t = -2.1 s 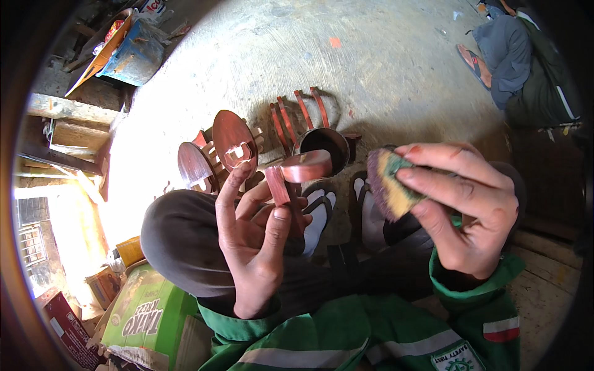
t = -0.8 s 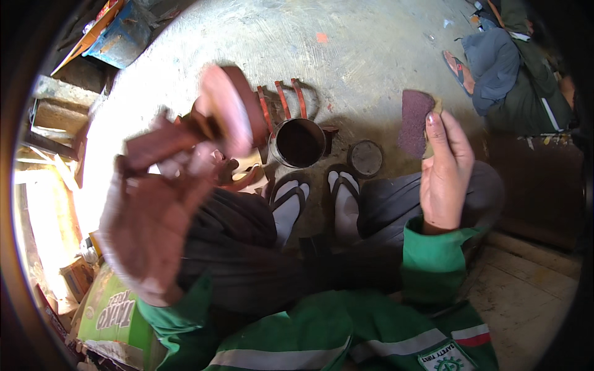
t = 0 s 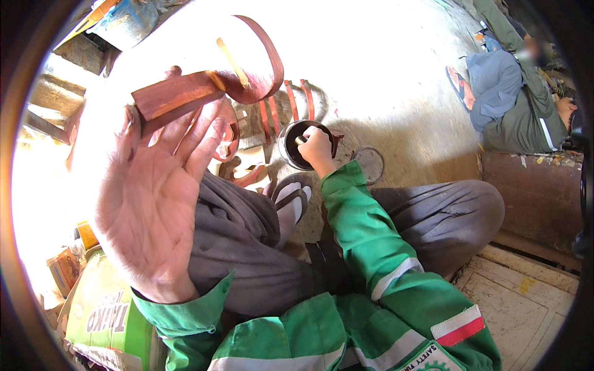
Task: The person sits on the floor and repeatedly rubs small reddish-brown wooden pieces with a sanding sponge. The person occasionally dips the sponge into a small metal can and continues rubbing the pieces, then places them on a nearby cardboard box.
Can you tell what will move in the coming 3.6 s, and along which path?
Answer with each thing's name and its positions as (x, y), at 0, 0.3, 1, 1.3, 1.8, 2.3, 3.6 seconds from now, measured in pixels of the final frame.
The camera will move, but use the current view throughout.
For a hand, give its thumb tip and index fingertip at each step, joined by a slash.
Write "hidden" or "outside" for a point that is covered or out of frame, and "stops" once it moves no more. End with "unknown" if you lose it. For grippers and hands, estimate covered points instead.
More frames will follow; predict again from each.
reddish-brown wooden piece with oval base: (215, 83) (214, 88) (220, 89) (219, 89) (225, 89) (253, 98) (329, 132)
stained yellow-green sponge: (302, 141) hidden hidden hidden (305, 149) (367, 142) (447, 129)
left hand: (114, 123)/(160, 67) (123, 149)/(148, 112) (133, 107)/(157, 97) (136, 125)/(160, 99) (137, 73)/(192, 62) (202, 106)/(214, 81) (290, 167)/(281, 112)
right hand: (301, 140)/(305, 136) (305, 139)/(306, 139) (298, 141)/(298, 147) (297, 142)/(297, 146) (303, 146)/(314, 141) (376, 158)/(374, 128) (466, 135)/(452, 83)

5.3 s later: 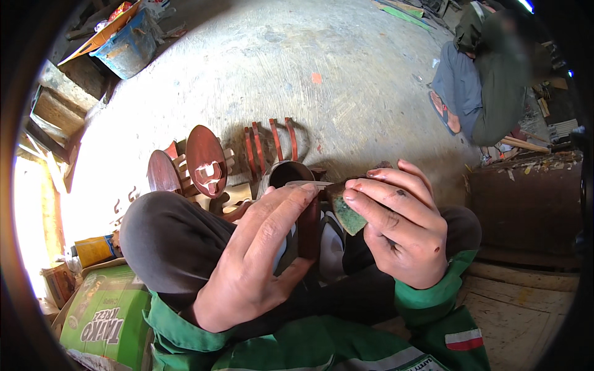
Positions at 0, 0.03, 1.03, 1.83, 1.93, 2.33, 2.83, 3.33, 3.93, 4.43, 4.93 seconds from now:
reddish-brown wooden piece with oval base: (311, 211) (311, 211) (308, 207) (299, 218) (299, 213) (288, 212) (285, 222) (279, 216) (291, 233) (273, 205) (279, 199)
stained yellow-green sponge: (347, 206) (346, 206) (364, 198) (365, 206) (362, 212) (377, 207) (346, 209) (337, 276) (354, 213) (320, 246) (326, 236)
left hand: (302, 254)/(304, 187) (302, 253)/(306, 187) (296, 256)/(285, 183) (312, 287)/(246, 167) (308, 290)/(251, 165) (220, 231)/(259, 186) (210, 214)/(267, 202) (197, 207)/(258, 196) (217, 212)/(265, 207) (192, 190)/(260, 202) (205, 194)/(270, 202)
right hand: (371, 217)/(345, 194) (369, 217)/(343, 194) (388, 209)/(365, 185) (383, 219)/(373, 175) (380, 228)/(371, 183) (385, 232)/(393, 187) (365, 224)/(353, 202) (365, 278)/(343, 278) (375, 233)/(363, 211) (332, 261)/(314, 250) (335, 256)/(323, 238)

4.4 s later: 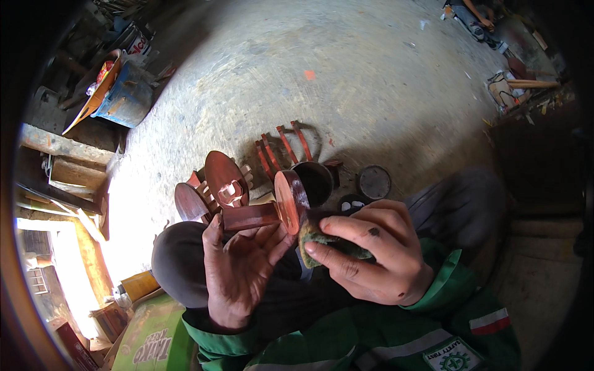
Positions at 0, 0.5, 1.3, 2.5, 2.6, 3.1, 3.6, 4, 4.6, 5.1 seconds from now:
reddish-brown wooden piece with oval base: (277, 211) (279, 204) (279, 206) (275, 196) (274, 195) (266, 194) (271, 210) (319, 206) (294, 191) (276, 183)
stained yellow-green sponge: (319, 241) (321, 231) (316, 199) (311, 187) (312, 185) (327, 179) (378, 149) (431, 124) (386, 168) (334, 76)
left hand: (202, 213)/(266, 210) (211, 215)/(275, 208) (202, 218)/(280, 221) (219, 205)/(288, 212) (220, 205)/(287, 212) (215, 212)/(275, 205) (270, 250)/(215, 224) (330, 269)/(262, 161) (298, 247)/(256, 161) (217, 185)/(254, 168)
right hand: (339, 254)/(309, 246) (339, 248)/(312, 234) (329, 224)/(311, 203) (333, 222)/(315, 212) (334, 217)/(317, 210) (350, 202)/(326, 202) (406, 161)/(382, 142) (438, 127)/(431, 107) (402, 182)/(389, 142) (367, 118)/(342, 27)

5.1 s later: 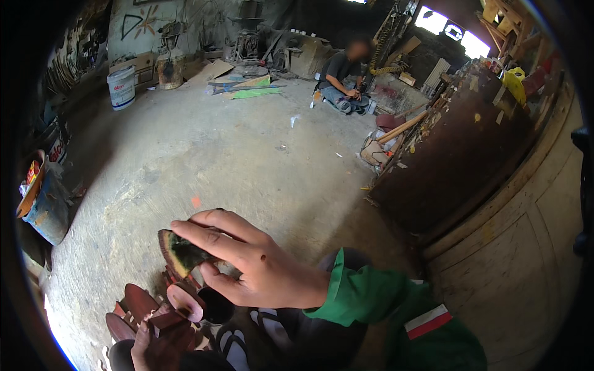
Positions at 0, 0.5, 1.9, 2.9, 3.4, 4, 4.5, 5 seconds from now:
stained yellow-green sponge: (181, 252) (198, 264) (191, 283) (178, 296) (189, 288) (180, 295) (191, 307) (191, 300)
left hand: (141, 316)/(162, 302) (140, 319)/(155, 304) (145, 323)/(162, 309) (151, 327)/(162, 308) (161, 327)/(167, 303) (183, 337)/(159, 303) (171, 333)/(164, 306) (183, 340)/(160, 305)
right hand: (209, 268)/(176, 225) (220, 272)/(190, 237) (210, 290)/(200, 281) (202, 322)/(184, 314) (211, 309)/(193, 309) (202, 315)/(179, 310) (208, 308)/(182, 310) (210, 316)/(190, 319)

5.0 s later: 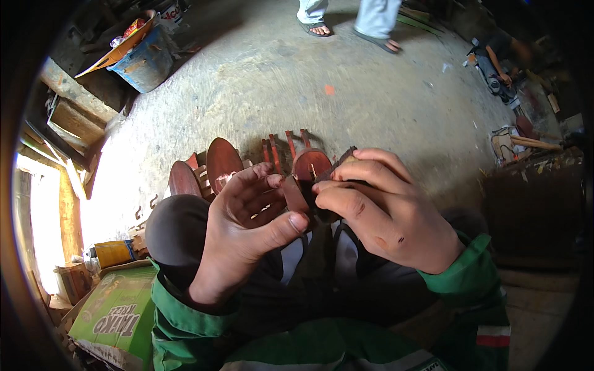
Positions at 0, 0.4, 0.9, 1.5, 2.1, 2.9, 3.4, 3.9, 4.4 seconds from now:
reddish-brown wooden piece with oval base: (303, 184) (310, 197) (297, 178) (295, 177) (275, 161) (306, 198) (295, 178) (320, 210) (325, 174)
stained yellow-green sponge: (334, 174) (335, 159) (340, 173) (339, 204) (326, 212) (328, 174) (324, 192) (333, 179) (348, 195)
left hand: (299, 223)/(273, 166) (321, 238)/(280, 170) (282, 214)/(275, 168) (268, 199)/(267, 167) (212, 185)/(251, 162) (301, 220)/(280, 177) (264, 198)/(264, 168) (315, 224)/(299, 190) (310, 192)/(306, 177)
right hand: (341, 206)/(323, 199) (357, 169)/(348, 158) (347, 202)/(326, 190) (353, 202)/(339, 190) (345, 214)/(333, 205) (347, 190)/(319, 171) (342, 221)/(327, 210) (353, 198)/(332, 182) (364, 211)/(335, 205)

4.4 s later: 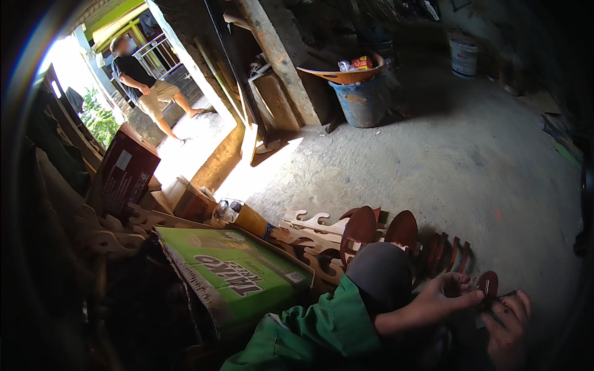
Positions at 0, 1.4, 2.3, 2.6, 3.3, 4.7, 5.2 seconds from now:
reddish-brown wooden piece with oval base: (484, 288) (466, 261) (470, 319) (469, 306) (462, 269) (479, 297) (477, 289)
stained yellow-green sponge: (492, 308) (495, 307) (513, 296) (510, 293) (465, 328) (499, 334) (500, 336)
left hand: (473, 295)/(470, 284) (436, 250)/(452, 253) (456, 305)/(471, 284) (455, 280)/(469, 279) (425, 237)/(454, 263) (447, 341)/(465, 268) (442, 319)/(462, 255)
right hand: (493, 322)/(482, 311) (493, 320)/(496, 308) (522, 302)/(520, 290) (513, 307)/(517, 292) (468, 340)/(470, 329) (492, 351)/(509, 330) (492, 355)/(508, 333)

